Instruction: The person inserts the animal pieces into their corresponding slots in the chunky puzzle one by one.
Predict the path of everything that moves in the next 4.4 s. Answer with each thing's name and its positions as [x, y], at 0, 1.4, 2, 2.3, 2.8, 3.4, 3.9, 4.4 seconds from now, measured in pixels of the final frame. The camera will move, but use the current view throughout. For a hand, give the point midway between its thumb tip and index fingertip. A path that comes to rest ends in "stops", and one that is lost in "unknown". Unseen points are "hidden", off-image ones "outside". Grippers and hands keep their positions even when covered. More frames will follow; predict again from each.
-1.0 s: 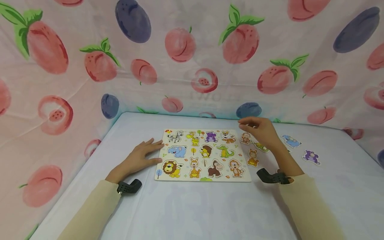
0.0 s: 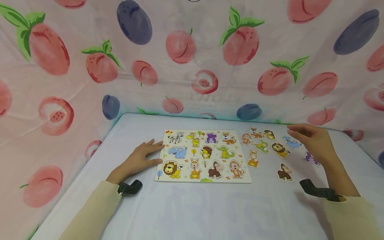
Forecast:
right hand: [290, 130] [324, 151] [315, 154] stops

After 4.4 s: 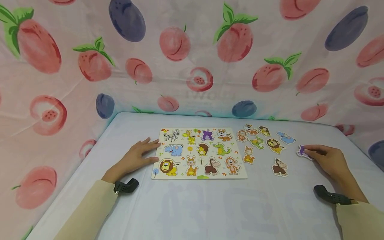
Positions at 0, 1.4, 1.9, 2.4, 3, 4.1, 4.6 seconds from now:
purple hippo puzzle piece: [304, 152] [284, 135] [270, 130] [258, 126] [240, 125] [221, 127] [214, 129]
right hand: [305, 149] [285, 133] [271, 129] [258, 125] [240, 123] [220, 125] [214, 127]

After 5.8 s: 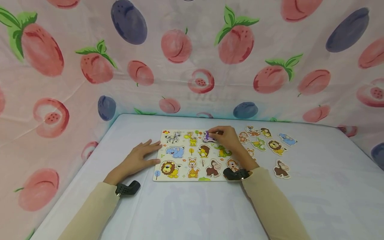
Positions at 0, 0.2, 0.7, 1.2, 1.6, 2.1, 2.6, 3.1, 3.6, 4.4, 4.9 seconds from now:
right hand: [210, 133] [209, 133] [208, 134] [208, 134] [208, 134] [208, 135] [209, 134] [218, 126] [237, 121] [253, 127] [252, 130]

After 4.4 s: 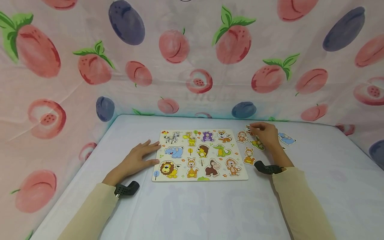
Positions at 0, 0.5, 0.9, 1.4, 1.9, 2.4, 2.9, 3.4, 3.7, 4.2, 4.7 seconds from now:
orange tiger puzzle piece: [251, 130] [251, 130] [250, 130] [251, 130] [249, 130] [248, 128] [247, 127] [243, 126] [240, 126] [234, 127] [229, 129]
right hand: [252, 126] [251, 129] [251, 129] [251, 129] [251, 128] [250, 126] [249, 124] [244, 125] [242, 125] [235, 126] [230, 129]

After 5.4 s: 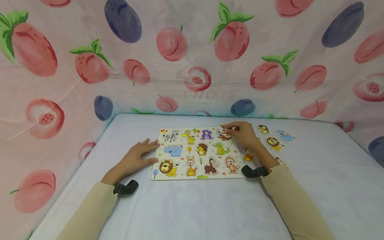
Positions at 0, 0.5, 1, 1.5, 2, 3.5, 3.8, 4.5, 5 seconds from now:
right hand: [226, 129] [224, 131] [223, 132] [223, 132] [222, 133] [223, 133] [223, 133] [232, 127] [247, 122]

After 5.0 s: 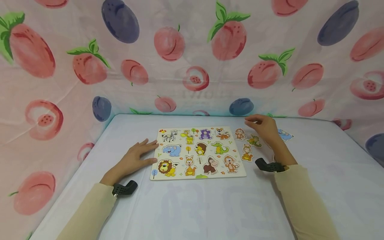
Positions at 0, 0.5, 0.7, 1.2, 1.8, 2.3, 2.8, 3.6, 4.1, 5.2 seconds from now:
blue elephant puzzle piece: [286, 135] [286, 135] [286, 135] [286, 135] [286, 135] [281, 134] [281, 134] [275, 128] [265, 120] [240, 122]
right hand: [246, 120] [262, 119] [267, 119] [278, 123] [283, 128] [283, 130] [283, 131] [277, 124] [268, 117] [241, 119]

